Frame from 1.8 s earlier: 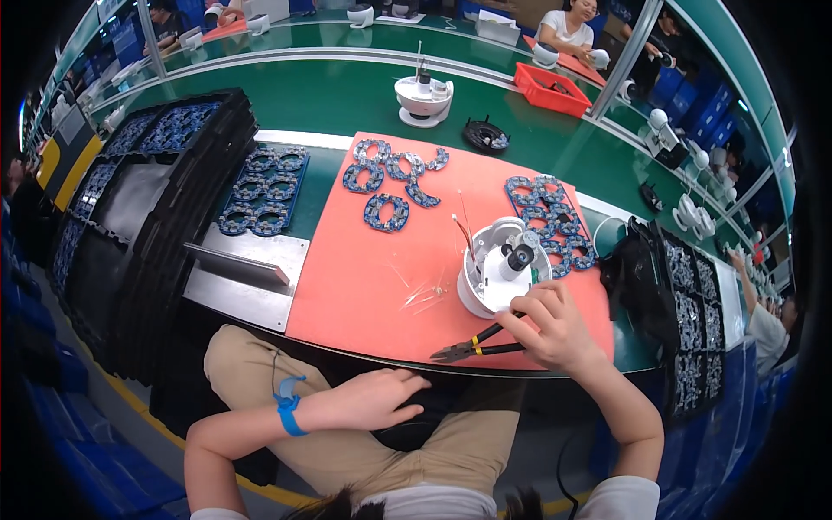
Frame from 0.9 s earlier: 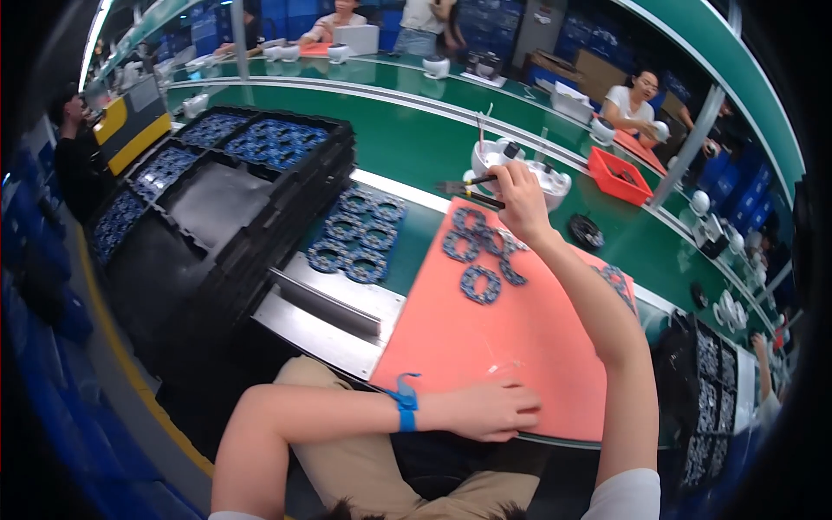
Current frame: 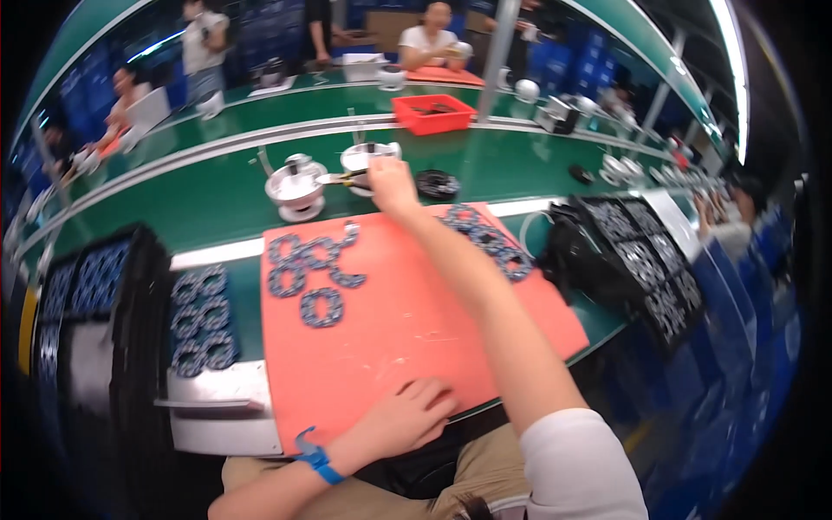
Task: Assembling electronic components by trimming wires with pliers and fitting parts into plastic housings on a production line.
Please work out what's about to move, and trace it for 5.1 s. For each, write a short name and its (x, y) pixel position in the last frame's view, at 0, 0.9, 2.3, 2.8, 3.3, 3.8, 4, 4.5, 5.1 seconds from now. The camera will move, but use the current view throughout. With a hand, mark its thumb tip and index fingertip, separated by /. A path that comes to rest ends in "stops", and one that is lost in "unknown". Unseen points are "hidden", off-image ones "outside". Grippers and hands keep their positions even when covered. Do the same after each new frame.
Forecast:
black and yellow cutting pliers: (346, 179) (457, 400) (455, 279) (481, 254) (511, 274) (512, 280) (521, 280) (506, 261) (427, 168)
white camera housing with wires: (365, 162) (469, 318) (456, 325) (456, 325) (456, 325) (453, 322) (457, 322) (438, 284) (367, 171)
left hand: (445, 422)/(454, 402) (426, 452)/(410, 446) (406, 307)/(390, 312) (395, 322)/(380, 337) (409, 435)/(420, 435) (442, 460)/(456, 453) (465, 451)/(473, 442) (437, 410)/(442, 404) (445, 409)/(448, 406)
right hand: (382, 182)/(378, 171) (476, 367)/(469, 351) (499, 255)/(477, 237) (514, 258)/(502, 243) (501, 307)/(492, 305) (491, 327)/(484, 308) (495, 329)/(485, 303) (478, 298)/(484, 285) (380, 180)/(396, 176)

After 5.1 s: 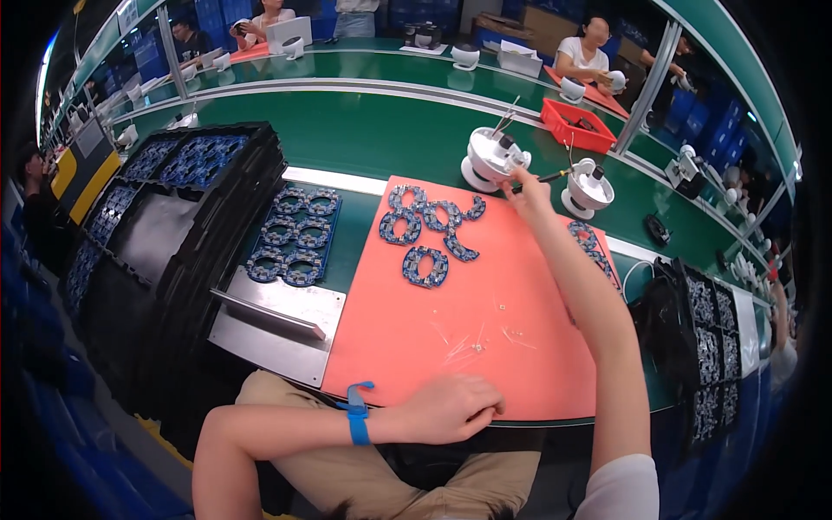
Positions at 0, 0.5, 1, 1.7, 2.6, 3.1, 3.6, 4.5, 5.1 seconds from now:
black and yellow cutting pliers: (556, 175) (551, 219) (557, 261) (548, 261) (515, 261) (524, 252) (550, 253) (570, 261) (573, 261)
white camera housing with wires: (494, 159) (681, 249) stops
left hand: (491, 410)/(494, 409) (477, 418)/(481, 415) (468, 414)/(474, 411) (460, 358)/(461, 323) (450, 345)/(460, 335) (411, 325)/(412, 326) (426, 402)/(430, 396) (506, 348)/(497, 295) (502, 332)/(501, 329)
right hand: (509, 170)/(524, 172) (511, 249)/(516, 228) (534, 288)/(544, 285) (526, 294)/(536, 291) (497, 299)/(509, 288) (504, 286)/(507, 285) (527, 285)/(530, 276) (550, 279)/(545, 286) (555, 274)/(548, 281)

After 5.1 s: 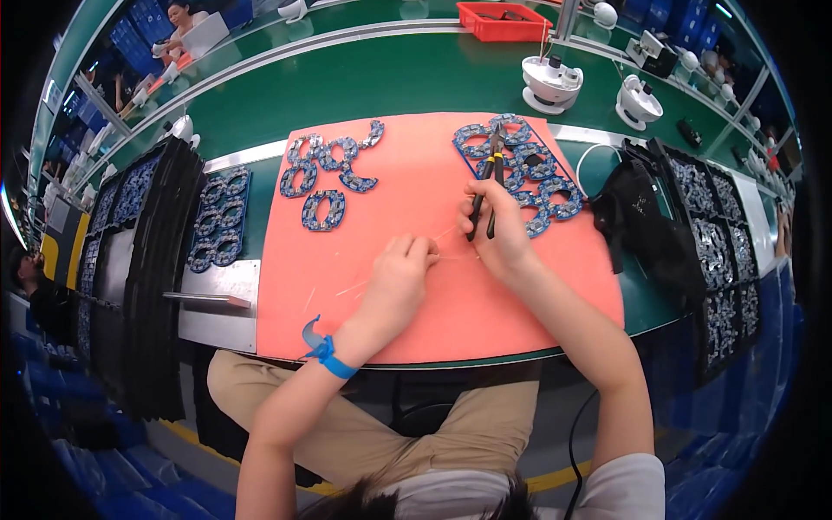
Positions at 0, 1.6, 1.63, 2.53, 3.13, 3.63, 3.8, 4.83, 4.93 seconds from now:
black and yellow cutting pliers: (494, 161) (499, 160) (499, 160) (485, 169) (479, 172) (480, 173) (480, 171) (468, 180) (463, 180)
left hand: (429, 261)/(426, 258) (433, 257)/(427, 241) (433, 253)/(427, 239) (427, 275)/(426, 265) (426, 431)/(424, 428) (366, 320)/(370, 307) (336, 260)/(333, 248) (333, 285)/(327, 283) (345, 285)/(340, 283)
right hand: (473, 181)/(470, 192) (471, 189)/(469, 195) (470, 190)/(468, 195) (460, 201)/(458, 205) (455, 210)/(456, 211) (458, 207)/(457, 208) (456, 206)/(455, 207) (450, 215)/(446, 218) (449, 215)/(445, 218)

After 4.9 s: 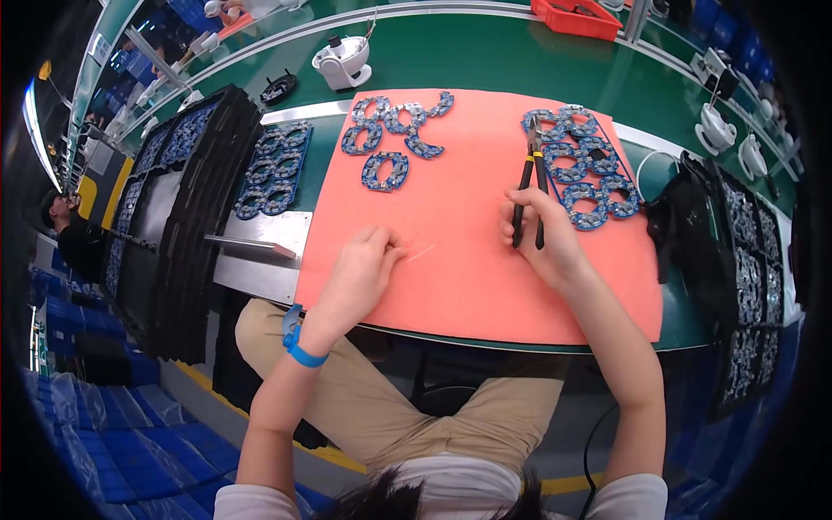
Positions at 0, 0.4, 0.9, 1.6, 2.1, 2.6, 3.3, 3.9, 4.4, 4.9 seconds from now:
black and yellow cutting pliers: (534, 160) (538, 159) (536, 159) (616, 136) (603, 138) (592, 143) (582, 148) (589, 139) (487, 59) (497, 53)
white camera housing with wires: (342, 62) (342, 62) (342, 62) (342, 62) (342, 62) (342, 62) (342, 62) (342, 62) (477, 48) (488, 42)
left hand: (399, 247)/(393, 245) (419, 255)/(411, 246) (415, 248)/(404, 245) (459, 363)/(457, 345) (524, 292)/(530, 259) (519, 258)/(526, 244) (487, 372)/(493, 353) (500, 306)/(519, 260) (507, 341)/(535, 274) (516, 345)/(542, 280)
right hand: (517, 193)/(511, 195) (517, 193)/(509, 198) (516, 193)/(509, 197) (583, 160)/(578, 158) (568, 164)/(563, 160) (561, 176)/(558, 167) (552, 176)/(553, 171) (546, 168)/(561, 153) (505, 76)/(504, 51) (527, 62)/(515, 42)

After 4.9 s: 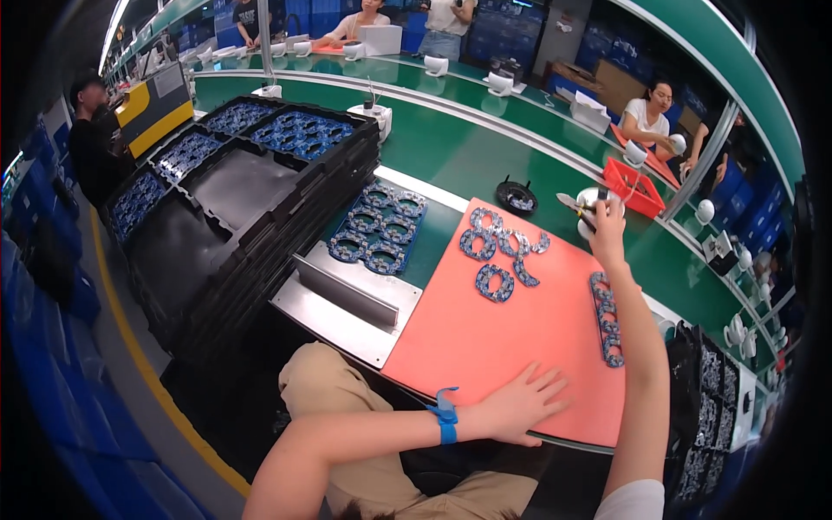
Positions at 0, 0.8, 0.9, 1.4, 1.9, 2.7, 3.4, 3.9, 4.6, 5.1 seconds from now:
black and yellow cutting pliers: (580, 211) (592, 370) (613, 345) (611, 314) (599, 311) (605, 342) (608, 307) (568, 195) (467, 173) (494, 185)
white camera housing with wires: (595, 211) (572, 331) (564, 332) (562, 331) (563, 331) (552, 322) (588, 257) (562, 195) (576, 209) (576, 209)
white camera housing with wires: (372, 120) (372, 120) (372, 120) (372, 120) (372, 120) (372, 120) (372, 120) (372, 120) (478, 154) (498, 150)
left hand: (537, 442)/(570, 395) (544, 302)/(560, 285) (549, 301)/(566, 285) (557, 284)/(556, 281) (563, 289)/(564, 286) (543, 261)/(539, 259) (509, 303)/(505, 306) (531, 348)/(528, 345) (533, 365)/(534, 357) (534, 429)/(535, 419)
right hand: (597, 225)/(598, 207) (596, 367)/(607, 345) (614, 351)/(625, 329) (626, 335)/(636, 310) (620, 329)/(627, 305) (604, 349)/(610, 332) (591, 300)/(606, 292) (567, 209)/(573, 195) (490, 183)/(486, 167) (516, 186)/(507, 171)

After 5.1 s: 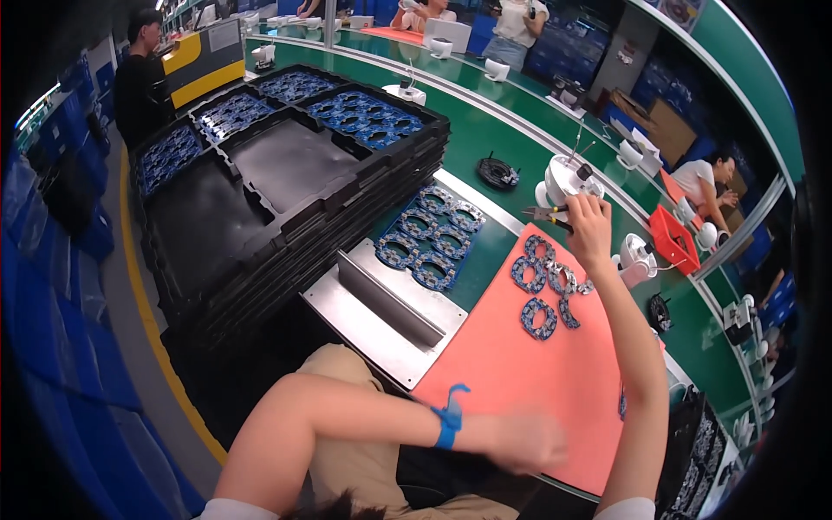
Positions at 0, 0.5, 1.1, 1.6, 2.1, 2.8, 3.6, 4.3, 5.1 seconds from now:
black and yellow cutting pliers: (553, 214) (586, 409) (582, 466) (616, 372) (601, 365) (633, 411) (566, 470) (644, 326) (613, 243)
white camera housing with wires: (572, 183) (602, 340) (580, 398) (580, 398) (580, 398) (580, 398) (580, 395) (648, 283) (660, 279)
left hand: (540, 468)/(544, 458) (483, 465)/(482, 465) (507, 514)/(514, 513) (572, 367)/(573, 361) (582, 354)/(581, 351) (543, 406)/(535, 407) (507, 448)/(509, 443) (518, 443)/(511, 431) (528, 437)/(517, 427)
right hand: (573, 220)/(568, 204) (603, 393)/(608, 382) (592, 451)/(604, 439) (633, 380)/(639, 355) (628, 372)/(625, 347) (621, 414)/(635, 399) (579, 448)/(586, 439) (654, 325)/(660, 316) (618, 258)/(624, 242)

